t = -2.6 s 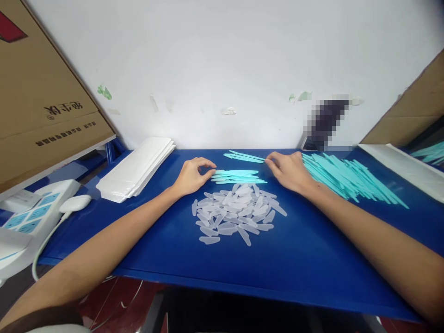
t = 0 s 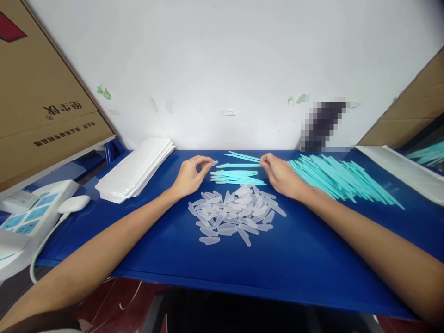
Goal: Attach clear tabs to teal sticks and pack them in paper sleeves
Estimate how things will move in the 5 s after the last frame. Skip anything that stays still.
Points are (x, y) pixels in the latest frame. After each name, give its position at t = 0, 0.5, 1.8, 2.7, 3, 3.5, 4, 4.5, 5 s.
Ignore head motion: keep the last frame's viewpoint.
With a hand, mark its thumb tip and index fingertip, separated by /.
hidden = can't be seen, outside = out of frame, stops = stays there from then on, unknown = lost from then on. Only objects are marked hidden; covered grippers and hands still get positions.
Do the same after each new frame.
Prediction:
small bunch of teal sticks: (246, 157) (244, 157) (245, 163) (253, 161) (253, 146) (256, 143) (261, 148) (253, 155) (254, 156)
left hand: (213, 164)/(215, 163) (216, 166)/(219, 165) (234, 185)/(236, 189) (240, 188)/(238, 197) (242, 190)/(238, 197) (242, 192)/(237, 194) (245, 194)/(239, 189) (244, 189)/(238, 189) (241, 191)/(236, 186)
right hand: (263, 163)/(263, 168) (259, 163)/(259, 169) (259, 171)/(264, 172) (265, 170)/(271, 173) (260, 158)/(260, 161) (263, 157)/(260, 156) (271, 158)/(262, 152) (263, 163)/(262, 161) (266, 160)/(264, 167)

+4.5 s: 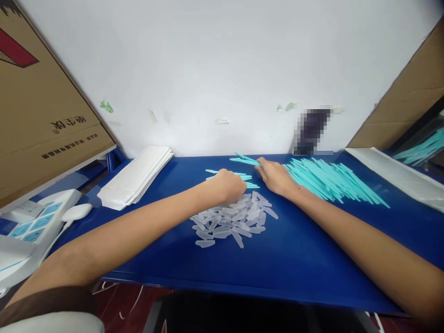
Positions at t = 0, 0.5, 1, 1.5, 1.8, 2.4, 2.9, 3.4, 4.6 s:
small bunch of teal sticks: (248, 160) (248, 161) (252, 158) (241, 161) (237, 169) stops
clear plastic tab: hidden hidden hidden hidden hidden hidden hidden (212, 190) (201, 176)
left hand: (239, 194)/(233, 194) (236, 195)/(232, 191) (233, 182)/(227, 186) (208, 172)/(208, 173) (210, 174)/(211, 175) (211, 173)/(211, 173) (203, 168)/(205, 170) (211, 191)/(211, 193) (210, 180)/(204, 184)
right hand: (257, 167)/(256, 166) (259, 165)/(259, 172) (259, 164)/(256, 159) (252, 164)/(246, 163) (248, 170)/(248, 173) (248, 171)/(251, 176) (249, 170)/(254, 175) (251, 168)/(254, 174) (252, 170)/(251, 171)

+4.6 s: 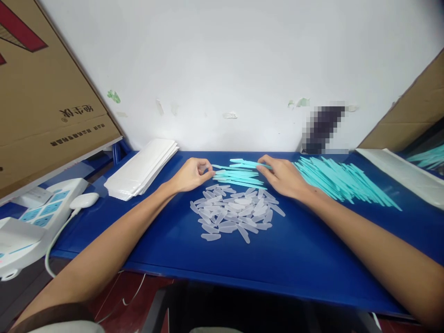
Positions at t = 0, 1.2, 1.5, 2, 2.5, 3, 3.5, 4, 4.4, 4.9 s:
small bunch of teal sticks: (246, 164) (237, 162) (241, 157) (241, 161) (241, 163) (241, 162) (237, 167) (237, 168) hidden hidden
clear plastic tab: (207, 170) (207, 162) (207, 160) (215, 157) (223, 167) (208, 159) (216, 163) (220, 166) hidden hidden
left hand: (216, 174)/(210, 178) (201, 178)/(190, 181) (206, 161)/(209, 166) (214, 161)/(217, 157) (218, 172)/(226, 167) (208, 160)/(212, 158) (214, 161)/(216, 163) (217, 165)/(220, 167) (215, 161)/(220, 160) (219, 171)/(223, 164)
right hand: (259, 166)/(257, 167) (245, 168)/(247, 172) (250, 164)/(251, 168) (252, 165)/(253, 170) (251, 167)/(253, 171) (252, 165)/(252, 168) (249, 168)/(249, 172) (248, 170)/(248, 175) (244, 176)/(243, 172) (237, 169)/(244, 168)

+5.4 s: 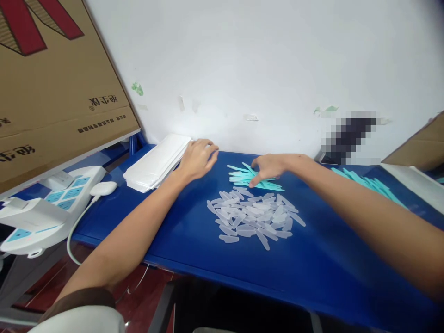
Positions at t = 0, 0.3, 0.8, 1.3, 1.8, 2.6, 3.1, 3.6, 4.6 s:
bunch of teal sticks with clear tabs: (255, 179) (254, 175) (254, 171) (262, 160) (298, 141) (289, 150) (292, 150) (298, 152) (263, 156)
white paper sleeve: (158, 161) (158, 161) (161, 159) (160, 158) (174, 105) (198, 140) (203, 143) (206, 143) (229, 142)
left hand: (216, 152)/(217, 150) (182, 145)/(176, 141) (181, 150)/(164, 140) (181, 151)/(165, 138) (188, 112)/(165, 81) (182, 118)/(207, 131) (189, 122)/(211, 134) (193, 123)/(215, 135) (228, 158)/(233, 140)
right hand: (249, 187)/(253, 174) (249, 184)/(254, 178) (253, 177)/(253, 174) (260, 165)/(259, 161) (282, 140)/(284, 149) (273, 156)/(282, 164) (276, 154)/(280, 159) (283, 147)/(285, 154) (253, 160)/(264, 166)

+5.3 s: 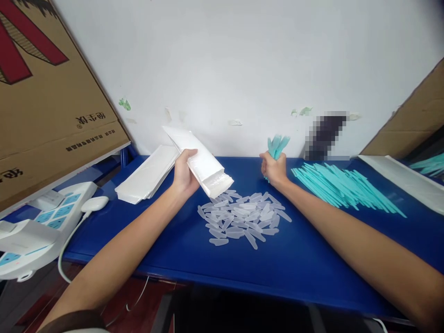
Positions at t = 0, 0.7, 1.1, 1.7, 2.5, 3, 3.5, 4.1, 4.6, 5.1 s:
bunch of teal sticks with clear tabs: (275, 152) (231, 172) (228, 154) hidden hidden hidden hidden hidden hidden hidden
white paper sleeve: (198, 161) (194, 162) (200, 158) (213, 155) (254, 124) (369, 166) (436, 190) (403, 188) stops
bunch of plain teal sticks: hidden hidden hidden hidden hidden hidden hidden hidden (337, 173) (319, 163)
left hand: (198, 151)/(204, 150) (191, 149)/(197, 151) (202, 156)/(213, 154) (200, 153)/(225, 154) (197, 151)/(221, 160) (199, 155)/(212, 162) (203, 158)/(210, 163) (207, 175)/(206, 181) (209, 176)/(207, 184) (209, 177)/(209, 184)
right hand: (259, 154)/(268, 161) (237, 176)/(242, 177) (226, 166)/(221, 156) (220, 145)/(219, 143) (259, 108)/(258, 110) unknown

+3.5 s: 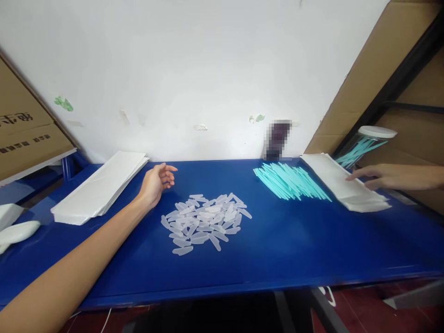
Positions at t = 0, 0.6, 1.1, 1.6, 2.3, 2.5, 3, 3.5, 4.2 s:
white paper sleeve: (343, 181) (316, 184) stops
bunch of plain teal sticks: hidden hidden (287, 172) (273, 164) (208, 180) (208, 180) (208, 179) (204, 181) (206, 182)
left hand: (166, 166)/(175, 171) (172, 183)/(172, 189) (174, 184)/(174, 192) (175, 184)/(176, 192) (174, 181)/(179, 179) (181, 180)/(185, 175) (200, 185)/(202, 170) (187, 176)/(190, 175) (186, 184)/(180, 195)
right hand: (360, 178)/(350, 176) (273, 169)/(291, 174) (278, 177)/(289, 179) (268, 171)/(279, 175) (208, 184)/(212, 174) (215, 174)/(216, 171) (225, 182)/(214, 176) (219, 180)/(217, 180) (218, 185)/(217, 187)

